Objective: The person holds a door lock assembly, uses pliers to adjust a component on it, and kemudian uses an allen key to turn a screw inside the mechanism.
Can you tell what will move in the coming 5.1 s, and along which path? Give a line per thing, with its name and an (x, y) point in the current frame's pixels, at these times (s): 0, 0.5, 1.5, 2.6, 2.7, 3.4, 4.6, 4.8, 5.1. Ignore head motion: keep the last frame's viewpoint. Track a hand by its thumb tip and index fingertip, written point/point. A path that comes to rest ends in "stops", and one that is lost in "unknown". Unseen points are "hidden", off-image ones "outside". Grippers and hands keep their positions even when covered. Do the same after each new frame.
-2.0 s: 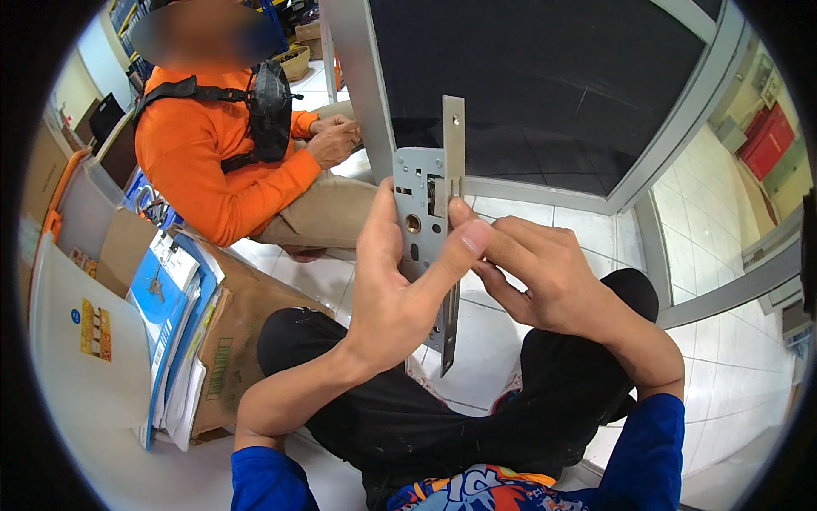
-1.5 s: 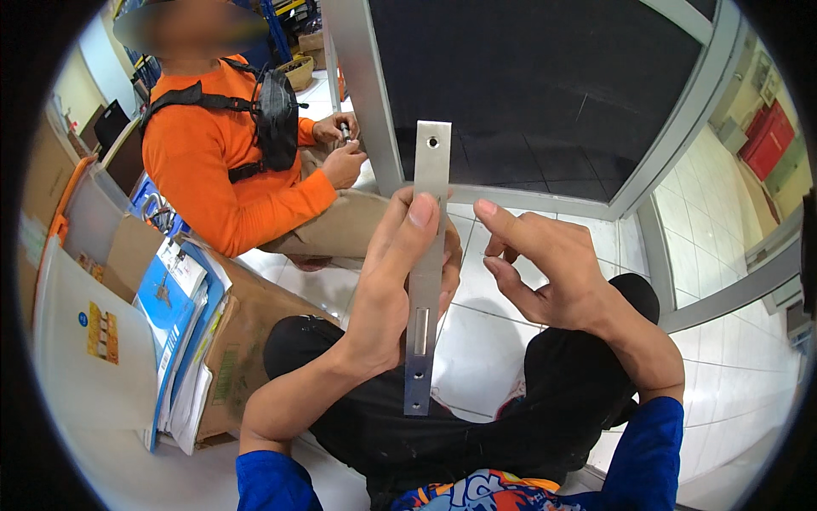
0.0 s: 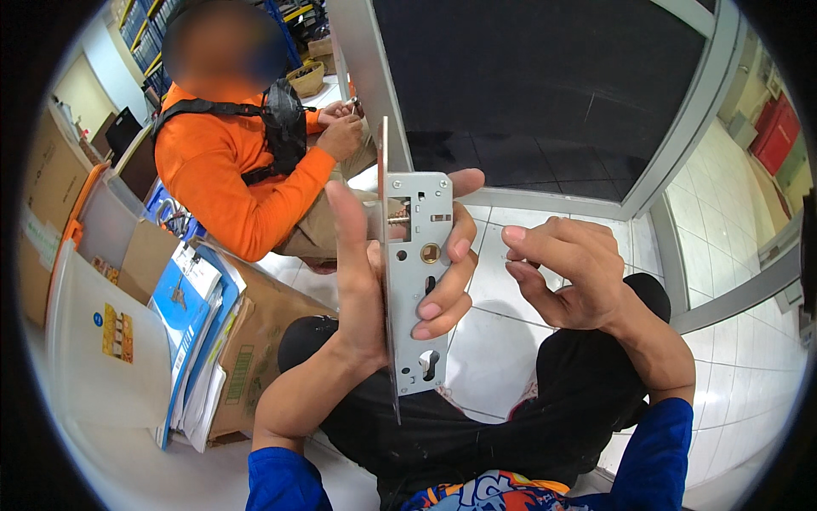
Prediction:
silver mortise door lock: (415, 281) (409, 274) (441, 296) (441, 301) (441, 300) (440, 288) (427, 281) (429, 278) (421, 268)
left hand: (308, 187)/(476, 170) (313, 178)/(466, 170) (355, 190)/(512, 217) (345, 209)/(515, 218) (345, 208)/(515, 219) (395, 213)/(504, 209) (408, 216)/(482, 183) (408, 206)/(471, 175) (408, 195)/(455, 175)
right hand: (517, 260)/(499, 228) (519, 265)/(495, 243) (520, 271)/(502, 265) (507, 281)/(482, 275) (507, 280)/(483, 274) (527, 248)/(482, 248) (538, 237)/(501, 228) (518, 267)/(484, 240) (533, 239)/(495, 225)

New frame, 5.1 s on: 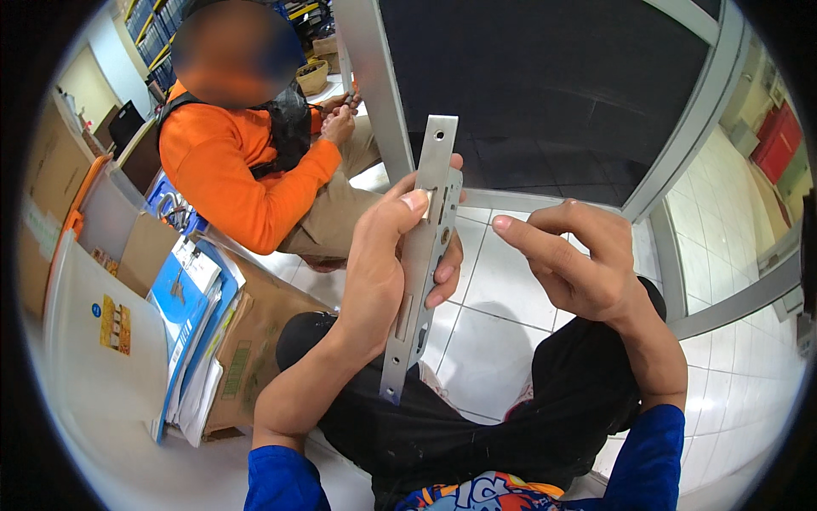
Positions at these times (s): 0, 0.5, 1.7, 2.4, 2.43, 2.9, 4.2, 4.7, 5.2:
silver mortise door lock: (424, 266) (415, 260) (418, 268) (417, 262) (417, 262) (403, 266) (414, 261) stops
left hand: (413, 192)/(459, 174) (387, 167)/(430, 181) (383, 178)/(432, 202) (379, 180)/(425, 197) (379, 180)/(425, 197) (353, 170)/(422, 174) (332, 163)/(447, 171) (339, 164)/(442, 177) (365, 166)/(437, 176)
right hand: (535, 239)/(498, 224) (528, 246)/(492, 224) (519, 269)/(497, 265) (506, 294)/(484, 283) (503, 297)/(484, 286) (470, 328)/(481, 314) (440, 343)/(466, 347) (439, 334)/(461, 349) (441, 374)/(456, 339)

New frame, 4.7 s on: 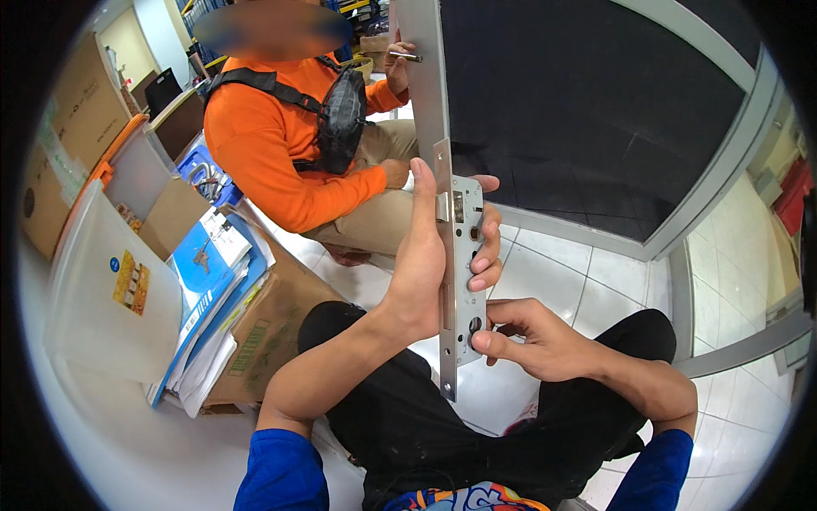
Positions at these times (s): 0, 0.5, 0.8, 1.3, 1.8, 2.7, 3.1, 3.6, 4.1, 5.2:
silver mortise door lock: (460, 268) (461, 267) (469, 269) (474, 270) (486, 258) (496, 239) (495, 239) (492, 239) stops
left hand: (404, 161)/(496, 189) (430, 167)/(491, 187) (454, 173)/(494, 191) (459, 178)/(500, 194) (460, 171)/(507, 175) (487, 180)/(496, 165) (477, 180)/(477, 155) (461, 189)/(467, 144) (471, 191)/(457, 143) (473, 205)/(455, 141)
right hand: (473, 338)/(487, 356) (469, 376)/(482, 346) (466, 385)/(484, 344) (460, 376)/(480, 343) (471, 360)/(479, 340) (492, 338)/(504, 325) (491, 335)/(503, 321) (492, 333)/(502, 319) (489, 335)/(502, 320) (487, 345)/(502, 312)

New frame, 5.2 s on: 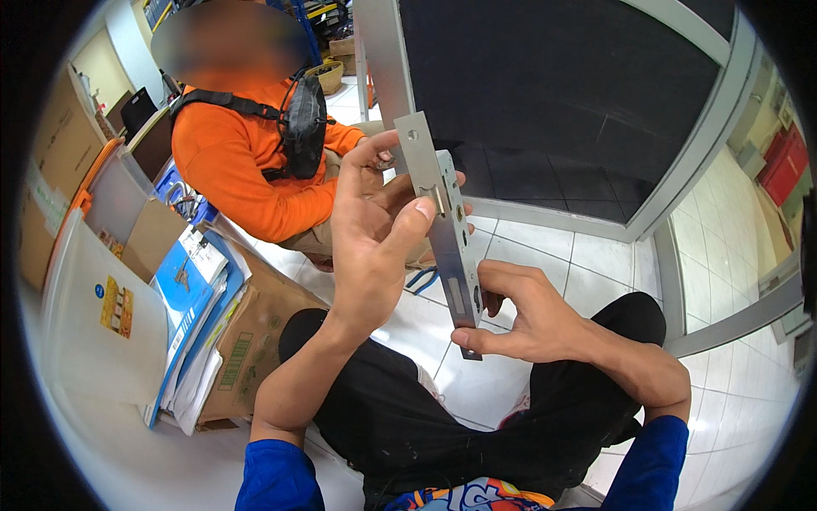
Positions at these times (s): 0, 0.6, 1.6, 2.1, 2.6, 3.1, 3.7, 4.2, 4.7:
silver mortise door lock: (451, 240) (456, 239) (470, 222) (452, 197) (553, 292) (480, 334) (514, 235) (538, 251) (528, 276)
bunch of metal keys: (181, 276) (181, 276) (181, 276) (181, 276) (178, 267) (163, 274) (426, 264) (440, 284) (492, 292)
left hand: (426, 202)/(407, 139) (435, 200)/(415, 142) (430, 184)/(402, 125) (404, 168)/(374, 114) (177, 265)/(168, 247) (171, 255)/(174, 255) (423, 226)/(445, 224) (407, 215)/(461, 216) (493, 223)/(533, 234)
right hand: (460, 343)/(476, 307) (463, 340)/(480, 309) (483, 323)/(499, 291) (499, 307)/(488, 283) (577, 386)/(546, 354) (522, 425)/(494, 406) (538, 326)/(492, 322) (548, 337)/(504, 331) (545, 373)/(498, 353)

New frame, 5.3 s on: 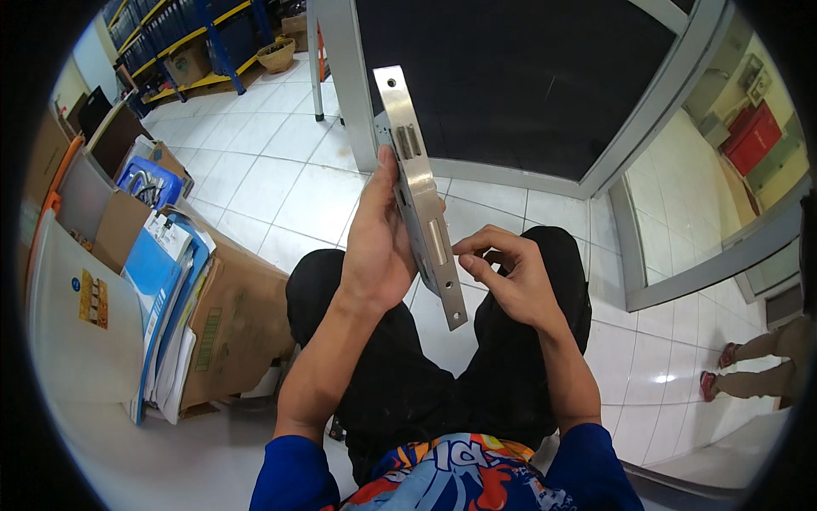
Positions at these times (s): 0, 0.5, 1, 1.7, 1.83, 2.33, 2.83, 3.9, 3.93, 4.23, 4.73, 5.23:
silver mortise door lock: (421, 204) (446, 210) (431, 204) (353, 200) (346, 200) (350, 203) (299, 210) (357, 252) (352, 253) (333, 232) (319, 140) (345, 167)
bunch of metal keys: hidden hidden (464, 220) (449, 249) (447, 263) (449, 271) (545, 216) (458, 313) stops
gray-framed door with dark panels: (504, 70) (504, 70) (504, 70) (504, 70) (504, 70) (504, 70) (504, 70) (504, 70) (504, 70) (504, 70) outside outside
left hand: (379, 150)/(418, 165) (402, 158)/(444, 176) (395, 157)/(431, 158) (308, 167)/(351, 162) (296, 172)/(336, 158) (293, 174)/(339, 169) (258, 157)/(301, 158) (348, 223)/(361, 240) (344, 223)/(357, 240) (317, 205)/(332, 219) (296, 122)/(317, 129) (324, 142)/(345, 145)
right hand: (464, 260)/(456, 253) (459, 233)/(454, 218) (473, 222)/(470, 225) (455, 255)/(448, 244) (447, 268)/(441, 254) (454, 257)/(453, 255) (559, 193)/(541, 196) (462, 311)/(455, 306) (461, 303)/(454, 298) (429, 159)/(424, 152) outside outside

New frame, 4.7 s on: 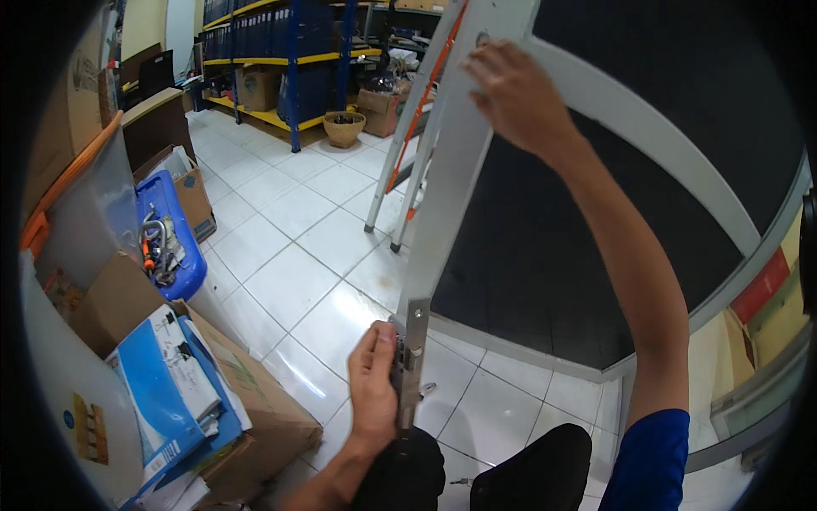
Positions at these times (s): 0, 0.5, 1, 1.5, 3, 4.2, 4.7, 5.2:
silver mortise door lock: (408, 367) (416, 378) (430, 382) (436, 395) (454, 408) (348, 413) (397, 413) (425, 365)
gray-framed door with dark panels: (625, 179) (611, 150) (590, 129) (663, 170) (683, 164) (547, 272) (570, 265) (570, 265)
left hand: (385, 329)/(407, 345) (396, 334)/(423, 352) (395, 344)/(423, 353) (399, 372)/(415, 360) (416, 381)/(444, 376) (280, 365)/(358, 349) (324, 368)/(401, 329) (426, 368)/(410, 340)
right hand: (476, 88)/(473, 67) (439, 118)/(445, 105) (424, 177)/(427, 158) (414, 272)/(436, 267) (415, 267)/(429, 265) (424, 171)/(423, 149) (427, 457)/(422, 451) (436, 406)/(419, 404)

